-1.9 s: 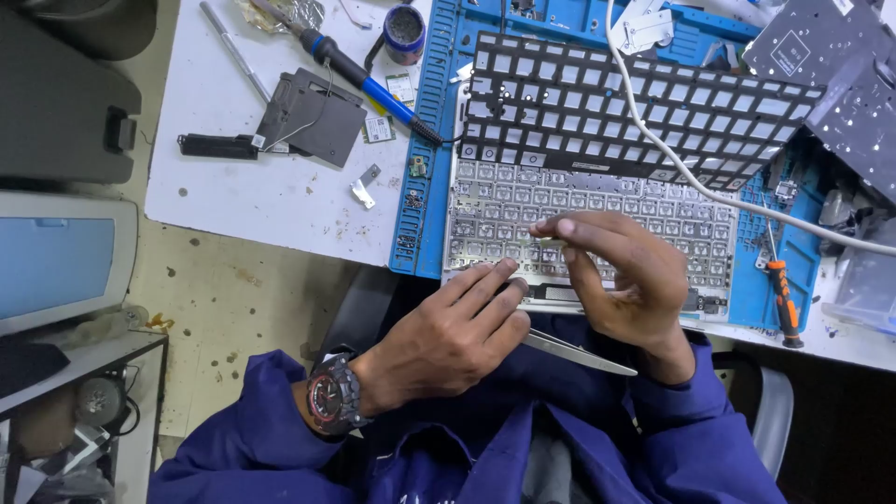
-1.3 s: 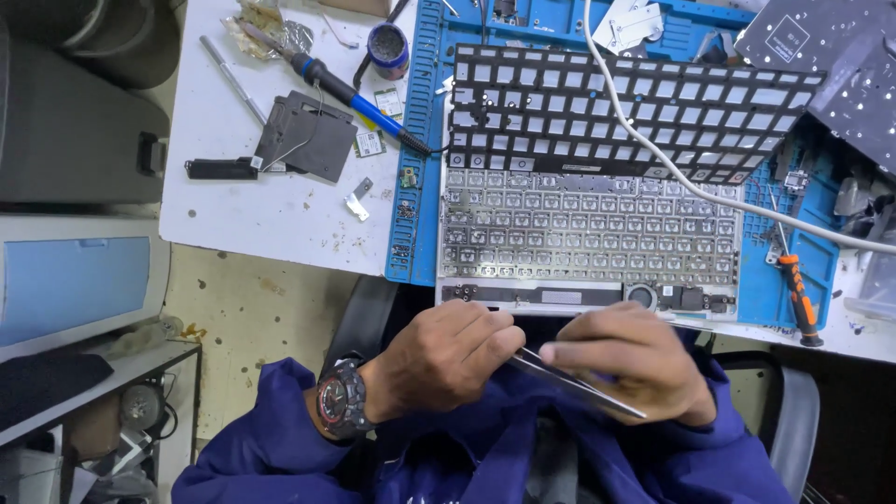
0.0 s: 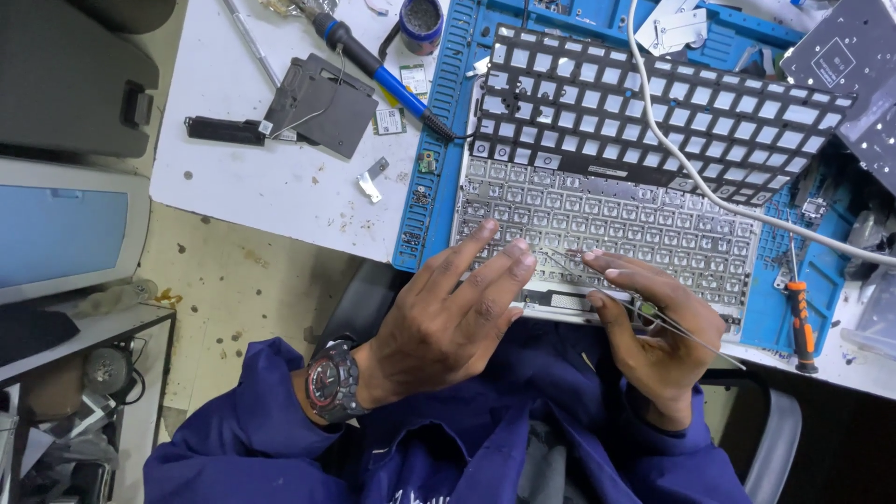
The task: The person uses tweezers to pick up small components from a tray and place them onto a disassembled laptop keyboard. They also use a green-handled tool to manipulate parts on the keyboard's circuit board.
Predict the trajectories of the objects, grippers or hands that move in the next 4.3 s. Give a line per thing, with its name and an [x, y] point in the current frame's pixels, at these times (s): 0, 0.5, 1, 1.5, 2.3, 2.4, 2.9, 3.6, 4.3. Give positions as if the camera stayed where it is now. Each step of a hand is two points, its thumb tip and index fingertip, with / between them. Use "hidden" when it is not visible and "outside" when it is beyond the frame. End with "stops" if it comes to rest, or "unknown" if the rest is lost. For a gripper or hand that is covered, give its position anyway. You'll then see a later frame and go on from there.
metal tweezers: [644, 309] [643, 311] [670, 342] [690, 363] [697, 358] [698, 359] [651, 455] [539, 355] [537, 350]
small green-handled screwdriver: [647, 308] [641, 304] [648, 327] [680, 356] [693, 353] [693, 353] [654, 326] [595, 285] [559, 281]
left hand: [518, 300]/[530, 266] [516, 297]/[529, 265] [546, 277]/[547, 249] [495, 247]/[502, 246] [406, 201]/[427, 186] [408, 202]/[427, 187] [563, 389]/[569, 361] [496, 331]/[500, 322] [493, 326]/[494, 320]
right hand: [588, 288]/[607, 275] [589, 288]/[604, 276] [604, 305]/[622, 302] [618, 327]/[641, 318] [627, 328]/[652, 314] [628, 326]/[654, 315] [564, 408]/[573, 391] [596, 293]/[658, 289] [549, 285]/[602, 288]

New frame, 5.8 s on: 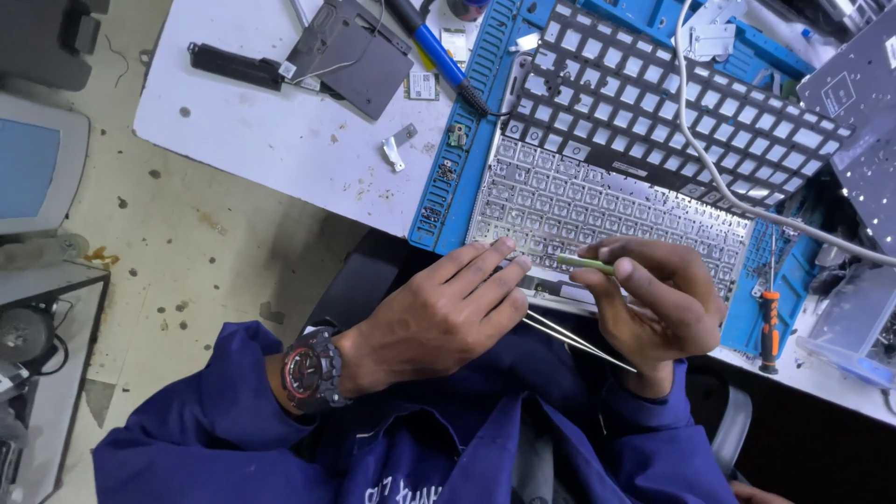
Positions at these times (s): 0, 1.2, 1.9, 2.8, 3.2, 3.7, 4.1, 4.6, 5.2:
metal tweezers: [553, 330] [562, 330] [527, 371] [466, 235] [470, 232] [581, 326] [601, 438] [568, 373] [564, 369]
small green-handled screwdriver: [577, 262] [617, 261] [613, 293] [663, 310] [679, 308] [718, 338] [671, 328] [576, 276] [570, 275]
left hand: [518, 306]/[514, 299] [521, 304]/[516, 297] [528, 307]/[520, 281] [432, 180]/[458, 171] [391, 181]/[455, 171] [528, 321]/[524, 299] [545, 392]/[563, 392] [538, 338]/[536, 341] [533, 339]/[533, 342]
right hand: [577, 268]/[620, 264] [612, 259]/[672, 244] [642, 300]/[691, 293] [694, 310]/[746, 318] [700, 303]/[748, 314] [714, 335]/[753, 318] [694, 347]/[752, 346] [586, 289]/[620, 287] [580, 285]/[612, 288]

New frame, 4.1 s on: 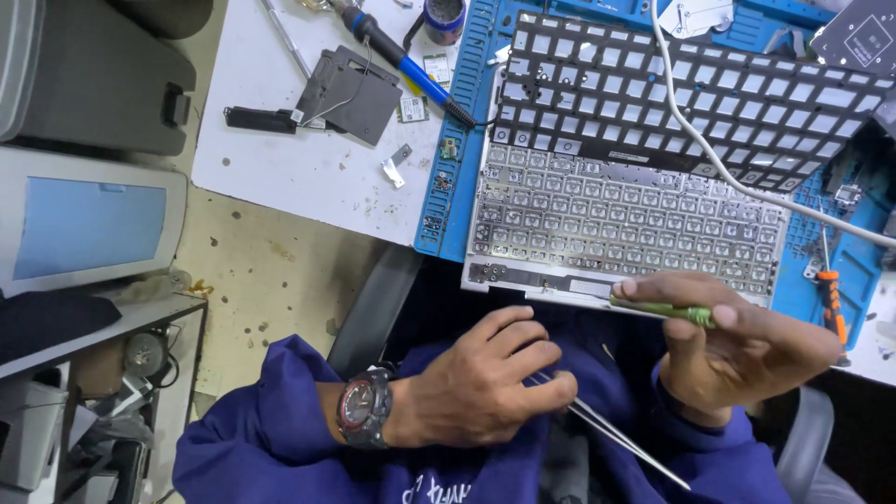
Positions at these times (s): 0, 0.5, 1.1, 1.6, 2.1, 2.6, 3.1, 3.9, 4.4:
metal tweezers: [602, 426] [566, 362] [564, 359] [561, 360] [559, 359] [558, 360] [558, 356] [543, 348] [571, 344]
small green-handled screwdriver: [652, 308] [558, 265] [553, 265] [537, 268] [528, 265] [542, 261] [531, 265] hidden hidden
left hand: [544, 381]/[563, 381] [534, 329]/[534, 333] [533, 331]/[534, 334] [529, 331]/[535, 328] [527, 333]/[532, 334] [526, 334]/[535, 332] [529, 337]/[535, 330] [514, 323]/[517, 320] [525, 327]/[541, 318]
right hand: [679, 326]/[737, 320] [571, 278]/[597, 272] [566, 274]/[592, 273] [525, 281]/[559, 270] [534, 279]/[525, 262] [542, 267]/[570, 256] [558, 272]/[555, 271] [570, 273]/[533, 251] [591, 256]/[569, 231]

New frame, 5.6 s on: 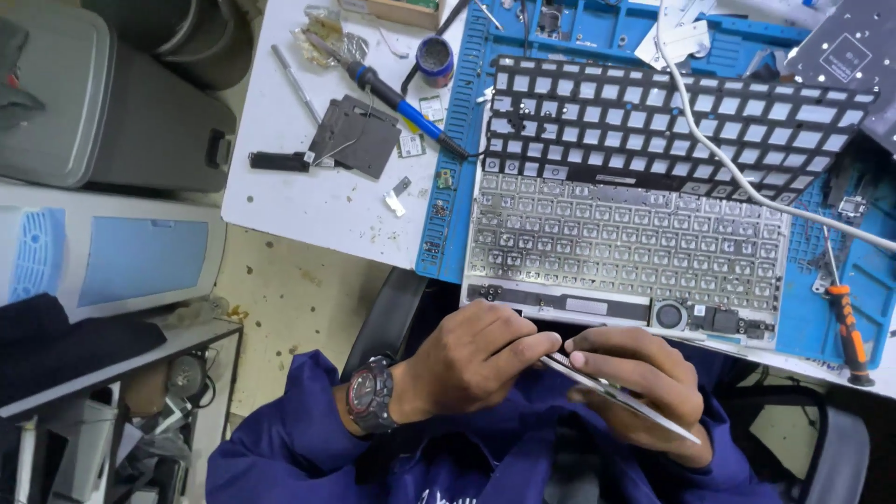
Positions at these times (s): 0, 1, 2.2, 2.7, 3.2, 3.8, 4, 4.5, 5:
metal tweezers: [616, 396] [609, 339] [744, 347] [719, 317] [722, 316] [690, 420] [638, 391] [616, 370] [612, 371]
small green-handled screwdriver: hidden [614, 352] [746, 367] [765, 360] [766, 362] [750, 459] [778, 321] [625, 251] [598, 232]
left hand: [532, 349]/[554, 338] [525, 316]/[519, 270] [418, 218]/[423, 188] [421, 210]/[428, 178] [407, 214]/[428, 179] [625, 385]/[668, 362] [603, 365]/[605, 358] [604, 359]/[599, 341] [597, 353]/[596, 338]
right hand: [571, 391]/[577, 357] [586, 334]/[596, 322] [699, 321]/[718, 314] [721, 323]/[742, 318] [724, 323]/[743, 315] [681, 453]/[700, 378] [710, 309]/[737, 283] [613, 250]/[624, 232] [607, 228]/[620, 211]

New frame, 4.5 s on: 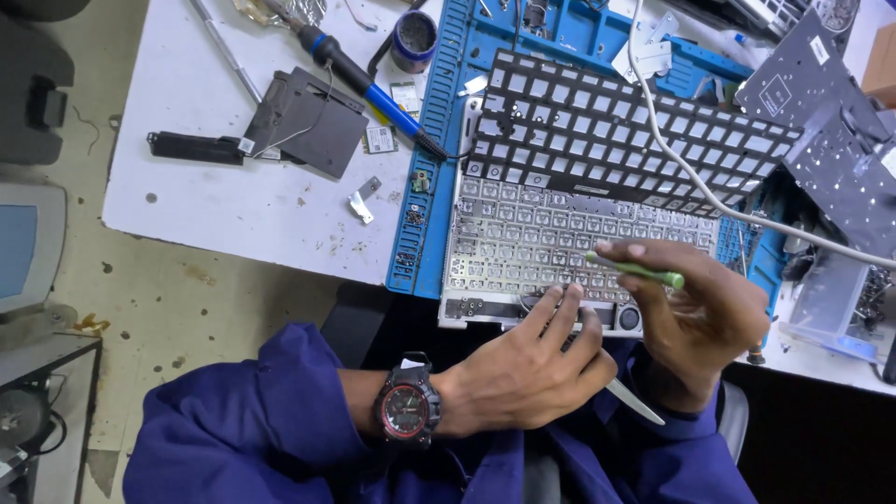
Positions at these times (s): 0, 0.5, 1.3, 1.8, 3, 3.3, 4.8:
metal tweezers: [612, 382] [606, 382] [608, 380] [610, 381] [612, 380] [612, 379] [671, 389]
small green-handled screwdriver: [633, 269] [603, 248] [591, 247] [580, 251] [598, 246] [606, 244] hidden
left hand: [602, 373]/[588, 352] [592, 367]/[584, 348] [596, 366]/[586, 346] [597, 365]/[587, 347] [599, 360]/[588, 342] [599, 359]/[587, 342] [636, 380]/[625, 373]
right hand: [619, 267]/[633, 250] [609, 242]/[633, 229] [592, 242]/[608, 236] [589, 245]/[598, 234] [606, 252]/[624, 231] [611, 247]/[643, 224] [626, 390]/[632, 376]

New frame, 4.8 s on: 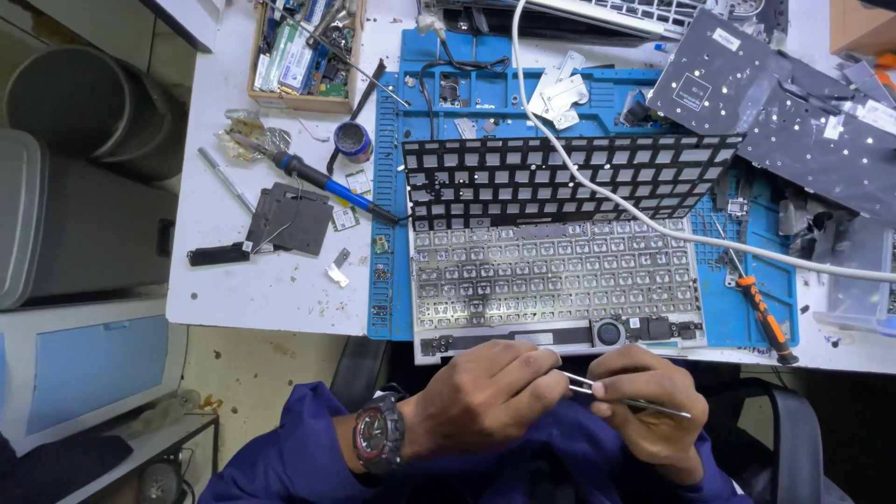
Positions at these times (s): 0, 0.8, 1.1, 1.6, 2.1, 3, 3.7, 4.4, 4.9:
metal tweezers: [619, 396] [616, 318] [610, 314] [607, 314] [615, 352] [655, 320] [658, 325] [683, 427] [641, 412]
left hand: [552, 388]/[558, 384] [523, 309]/[508, 280] [522, 309]/[507, 276] [523, 309]/[507, 274] [515, 301]/[512, 289] [344, 301]/[376, 275] [341, 301]/[377, 268] [642, 411]/[667, 367] [627, 383]/[608, 386]
right hand: [592, 404]/[598, 390] [577, 322]/[595, 305] [575, 316]/[594, 299] [569, 312]/[585, 301] [576, 352]/[595, 350] [648, 326]/[650, 322] [647, 334]/[662, 317] [627, 431]/[636, 403] [754, 374]/[733, 331]

